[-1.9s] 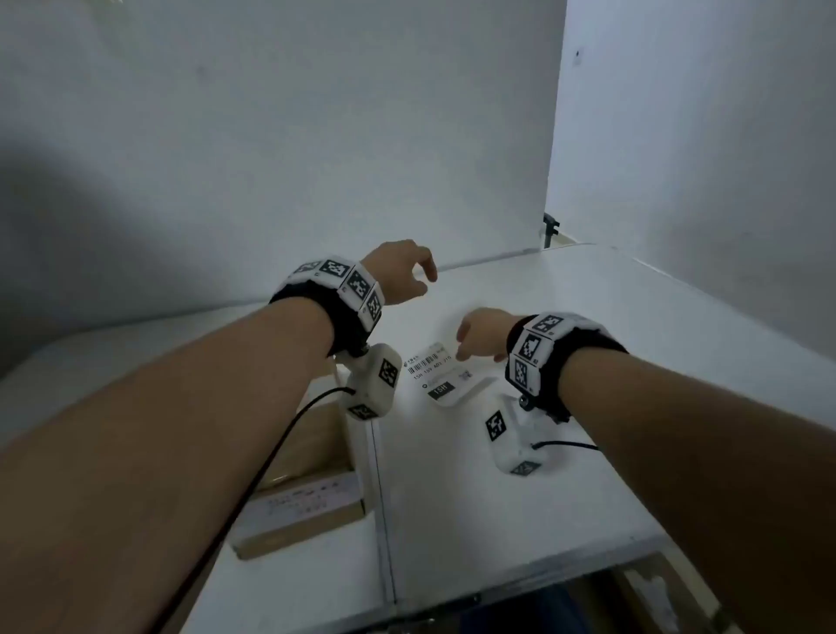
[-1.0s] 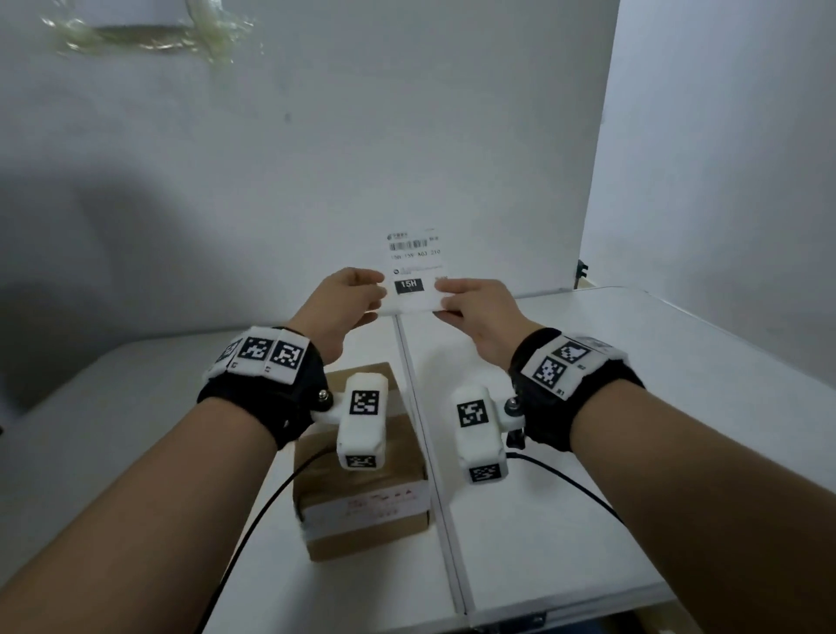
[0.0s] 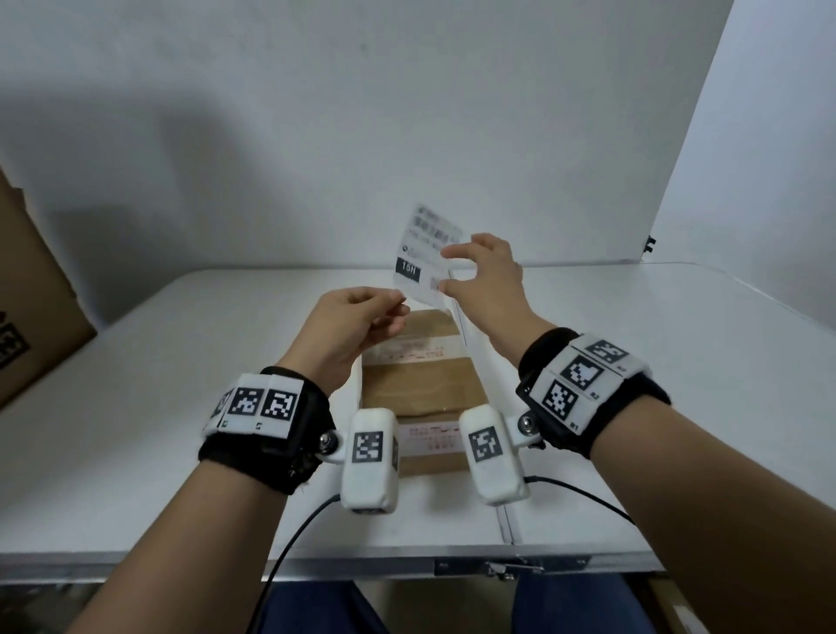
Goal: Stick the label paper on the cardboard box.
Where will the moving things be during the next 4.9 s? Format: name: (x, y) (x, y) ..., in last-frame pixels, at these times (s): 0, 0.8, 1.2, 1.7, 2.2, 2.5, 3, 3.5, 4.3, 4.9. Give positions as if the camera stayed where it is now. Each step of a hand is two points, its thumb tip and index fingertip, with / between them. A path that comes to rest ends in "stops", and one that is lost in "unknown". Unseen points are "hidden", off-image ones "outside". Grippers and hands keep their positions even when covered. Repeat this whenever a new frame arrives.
white printed shipping label: (427, 254) (406, 288) (398, 291) (409, 308) (424, 296) (433, 309) (420, 298) (433, 294) (446, 282) (441, 263)
blank white label backing sheet: hidden hidden hidden hidden hidden (405, 295) (405, 295) (392, 296) (365, 293) (320, 342)
left hand: (399, 296)/(405, 301) (405, 308)/(412, 317) (405, 315)/(410, 316) (411, 309)/(417, 314) (391, 304)/(396, 307) (394, 301)/(390, 290) (411, 292)/(401, 286) (380, 293)/(376, 285) (328, 300)/(322, 286) (309, 315)/(314, 305)
right hand: (446, 279)/(441, 253) (418, 310)/(398, 307) (414, 309)/(398, 307) (414, 296)/(408, 302) (446, 282)/(436, 287) (444, 279)/(438, 270) (418, 285)/(419, 284) (451, 290)/(457, 280) (491, 282)/(486, 263) (496, 261)/(494, 241)

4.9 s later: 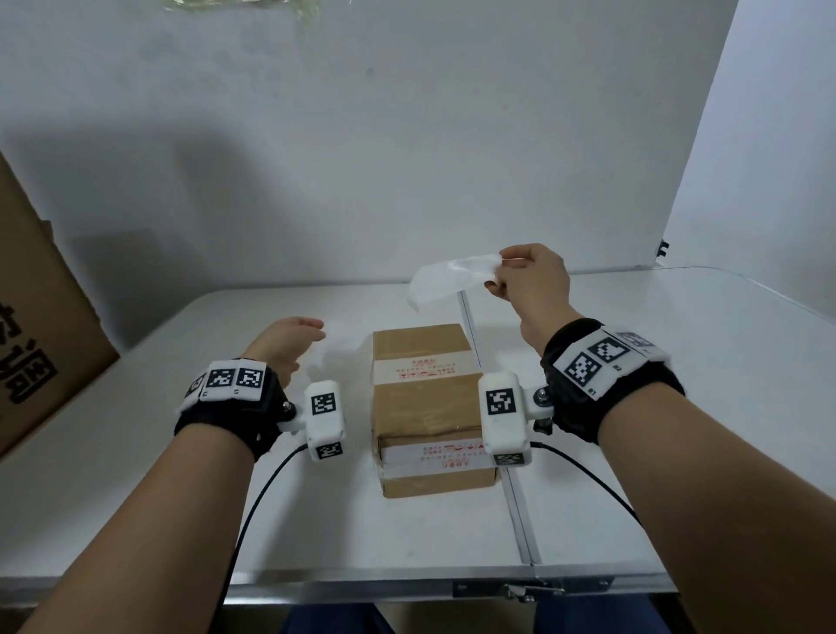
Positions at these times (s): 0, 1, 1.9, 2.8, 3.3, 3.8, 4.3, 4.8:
white printed shipping label: (451, 278) (428, 283) (435, 347) (432, 350) (432, 354) (433, 356) stops
left hand: (322, 334)/(327, 323) (421, 279)/(425, 277) (428, 373)/(442, 358) (423, 377)/(438, 362) (423, 379)/(438, 364) (423, 381)/(444, 369) (422, 383)/(438, 372) (423, 387)/(441, 372)
right hand: (505, 275)/(502, 255) (472, 273)/(453, 271) (454, 338)/(438, 321) (447, 341)/(432, 327) (447, 342)/(429, 328) (445, 343)/(430, 330) (443, 344)/(435, 327) (444, 362)/(431, 363)

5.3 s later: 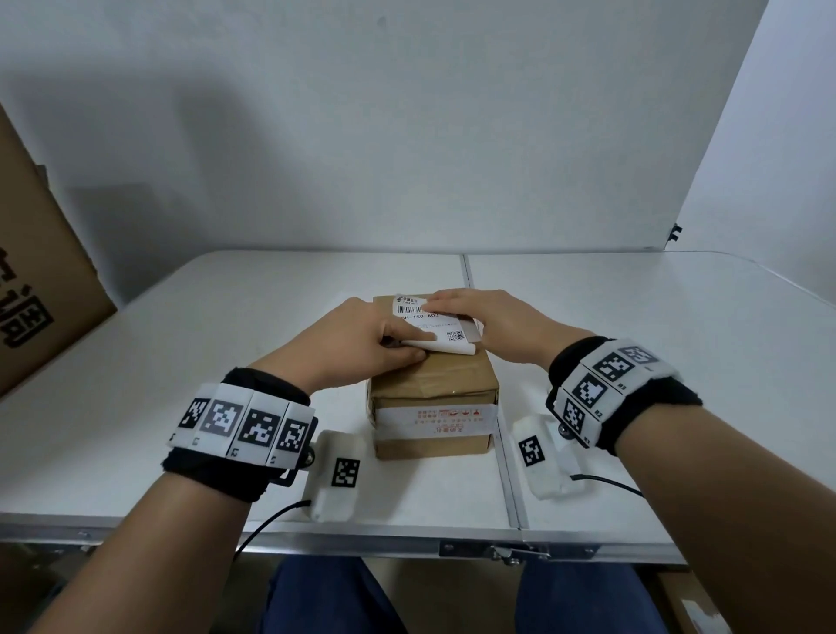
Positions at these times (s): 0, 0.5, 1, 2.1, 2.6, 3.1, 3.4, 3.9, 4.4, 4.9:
white printed shipping label: (435, 325) (432, 325) (432, 330) (429, 334) (430, 302) (430, 292) (433, 293) (438, 296) (429, 288) (434, 295)
small taped cardboard box: (432, 379) (432, 379) (432, 379) (431, 379) (433, 350) (432, 342) stops
left hand: (423, 349)/(437, 333) (422, 349)/(437, 332) (420, 352)/(441, 336) (428, 399)/(440, 328) (429, 362)/(435, 306) (428, 348)/(435, 305) (431, 342)/(433, 306) (433, 345)/(435, 304) (425, 345)/(410, 266) (422, 342)/(406, 272)
right hand: (465, 334)/(428, 305) (491, 325)/(433, 295) (412, 303)/(406, 320) (395, 288)/(391, 300) (444, 290)/(437, 295) (441, 318)/(436, 310) (473, 347)/(444, 309) (481, 335)/(453, 338) (416, 313)/(426, 299) (408, 334)/(405, 316)

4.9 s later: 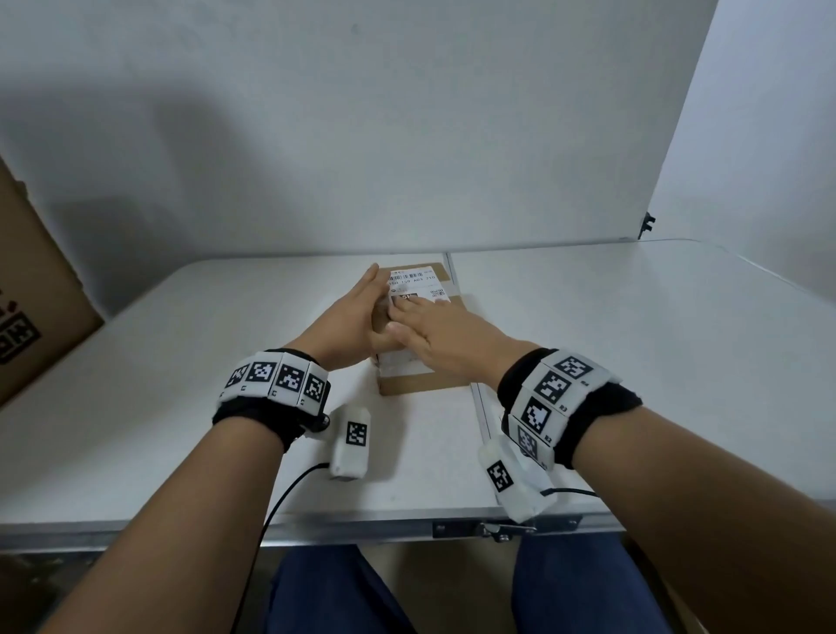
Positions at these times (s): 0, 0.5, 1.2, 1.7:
left hand: (407, 336)/(389, 270) (408, 334)/(392, 276) (416, 339)/(399, 286) (417, 327)/(404, 288)
right hand: (393, 328)/(390, 312) (410, 326)/(401, 324) (438, 309)/(460, 334) (455, 272)/(472, 304)

